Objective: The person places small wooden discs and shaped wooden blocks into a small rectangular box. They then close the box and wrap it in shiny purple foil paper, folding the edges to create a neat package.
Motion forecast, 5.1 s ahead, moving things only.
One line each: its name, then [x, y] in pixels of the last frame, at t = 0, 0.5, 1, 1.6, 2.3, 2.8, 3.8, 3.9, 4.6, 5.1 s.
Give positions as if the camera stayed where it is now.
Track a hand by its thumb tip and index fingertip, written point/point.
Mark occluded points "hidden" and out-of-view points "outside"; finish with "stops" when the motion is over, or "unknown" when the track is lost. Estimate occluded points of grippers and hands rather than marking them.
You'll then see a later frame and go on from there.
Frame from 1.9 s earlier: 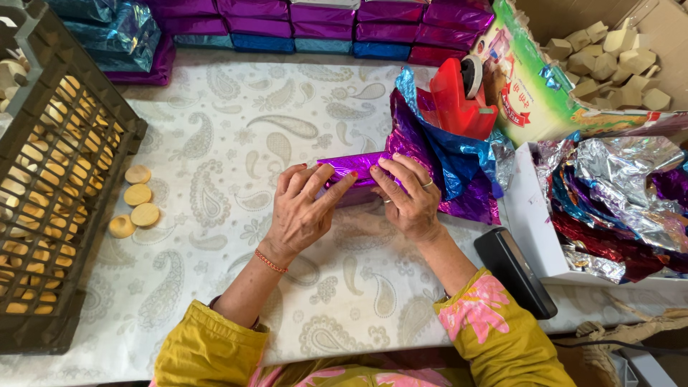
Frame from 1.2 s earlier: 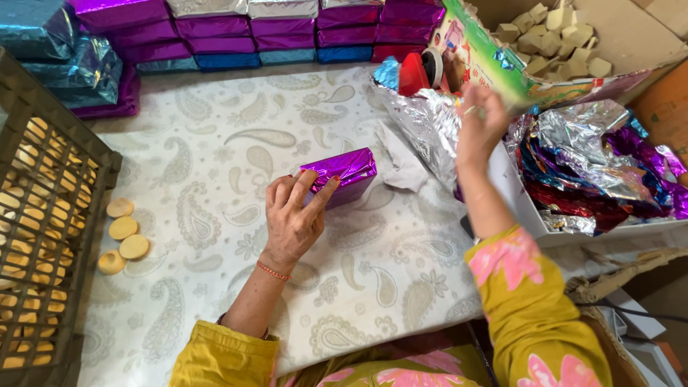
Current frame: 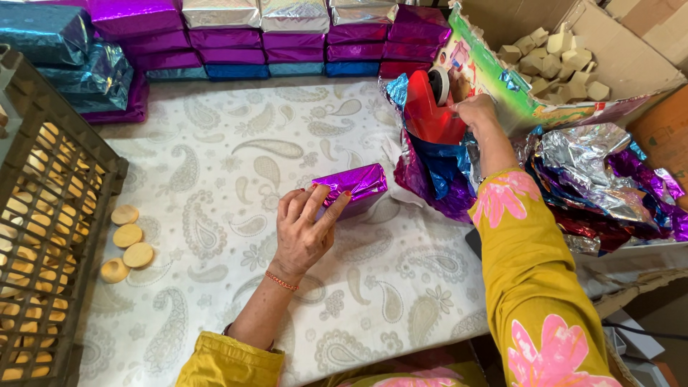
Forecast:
piece of clear tape: hidden hidden hidden hidden [462, 127] [369, 185] [360, 200] [360, 199] hidden hidden
left hand: [326, 209]/[348, 193] [326, 207]/[347, 194] [325, 208]/[347, 194] [321, 207]/[344, 191] [326, 207]/[343, 189] [330, 214]/[348, 195] [338, 221]/[353, 204] [335, 218]/[351, 200] [327, 208]/[345, 189] [336, 216]/[352, 202]
right hand: [450, 106]/[455, 108] [460, 112]/[459, 109] [458, 120]/[462, 117] [460, 113]/[459, 121] [458, 127]/[461, 133] [381, 178]/[379, 185] [367, 198]/[376, 207] [368, 197]/[384, 210] [380, 204]/[383, 168] [369, 214]/[374, 180]

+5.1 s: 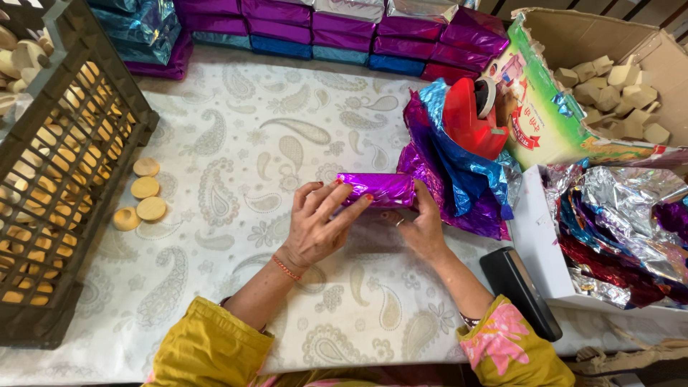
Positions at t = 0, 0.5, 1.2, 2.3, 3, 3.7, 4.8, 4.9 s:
purple foil-wrapped box: [375, 191] [388, 181] [363, 180] [355, 171] [359, 167] [365, 164] outside outside
left hand: [349, 208]/[368, 197] [338, 198]/[313, 164] [341, 201]/[330, 181] [326, 186]/[309, 167] [331, 192]/[318, 171] [341, 195]/[326, 171] [358, 234]/[358, 202] [359, 234]/[359, 202]
right hand: [382, 213]/[394, 180] [400, 205]/[411, 199] [375, 229]/[388, 195] [401, 195]/[397, 174] [403, 191]/[396, 176] [407, 184]/[403, 172] [542, 3]/[548, 17] outside/[535, 11]

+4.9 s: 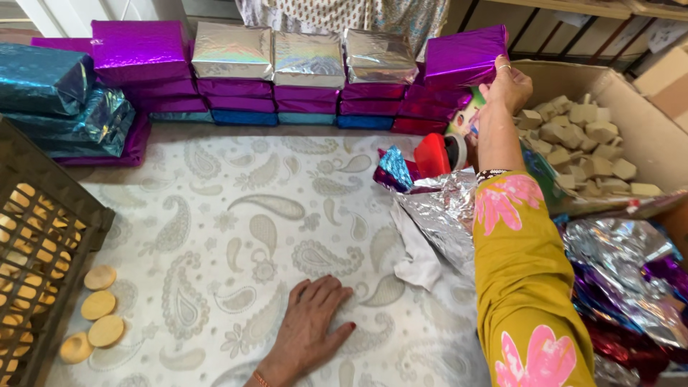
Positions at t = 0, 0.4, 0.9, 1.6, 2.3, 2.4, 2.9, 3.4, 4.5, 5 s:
purple foil-wrapped box: [466, 57] [446, 65] [449, 65] [457, 92] stops
purple foil sheet: [441, 213] [441, 213] [441, 213] [438, 235] [414, 236] [412, 234] [423, 233] [418, 234] [433, 245] [426, 246]
left hand: [349, 328]/[347, 289] [354, 324]/[351, 294] [351, 323]/[349, 296] [350, 326]/[350, 297] [347, 330]/[348, 304] [346, 331]/[347, 304] [344, 325]/[345, 303] [350, 323]/[351, 285] [391, 297]/[394, 264] [377, 285]/[380, 266]
right hand: [500, 57]/[505, 68] [481, 65]/[481, 79] [489, 62]/[497, 64] [401, 183]/[403, 175] [365, 289]/[371, 267] [367, 290]/[374, 267] [413, 257]/[416, 253] [400, 259]/[404, 254] [419, 258]/[425, 249] [364, 304]/[366, 295]

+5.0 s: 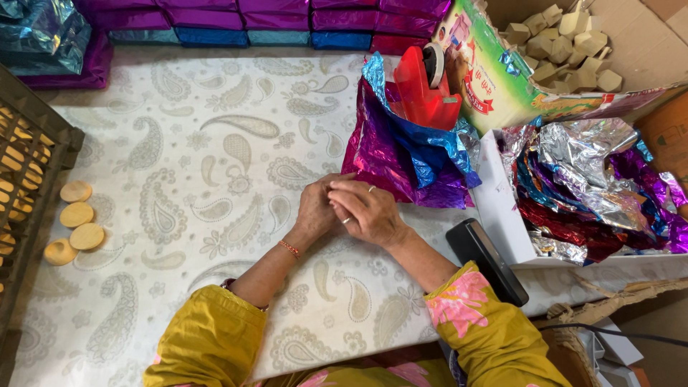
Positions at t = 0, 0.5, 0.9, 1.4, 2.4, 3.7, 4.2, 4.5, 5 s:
purple foil sheet: [396, 156] [404, 148] [409, 144] [410, 148] [386, 164] [382, 153] [395, 156] [384, 156] [384, 156]
left hand: [349, 196]/[353, 179] [349, 187]/[354, 175] [357, 188]/[332, 150] [347, 191]/[333, 150] [341, 190]/[336, 151] outside outside outside outside
right hand: [333, 202]/[334, 193] [385, 163]/[397, 143] [381, 166]/[407, 138] [382, 163]/[402, 139] [362, 191]/[366, 167] [356, 185]/[369, 169] [353, 186]/[362, 171] [353, 184]/[362, 173] [353, 182]/[368, 171]

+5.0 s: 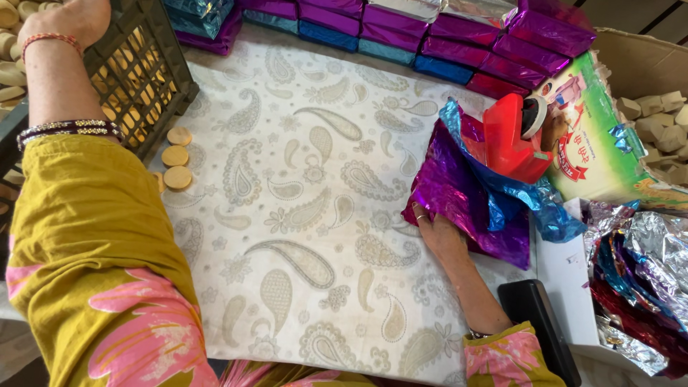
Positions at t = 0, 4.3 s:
purple foil sheet: [454, 191] [473, 195]

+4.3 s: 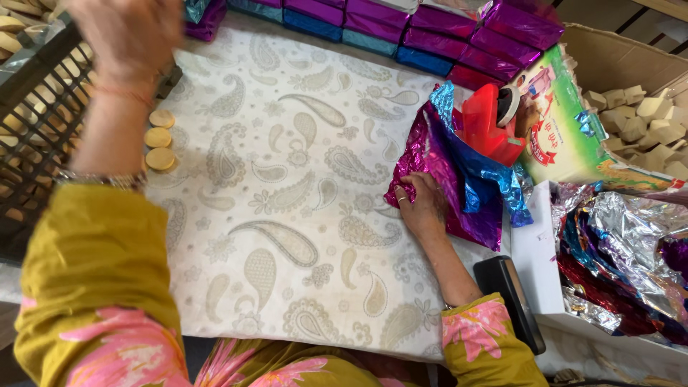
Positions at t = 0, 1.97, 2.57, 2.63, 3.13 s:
purple foil sheet: [451, 177] [437, 175] [437, 175] [438, 172] [439, 169]

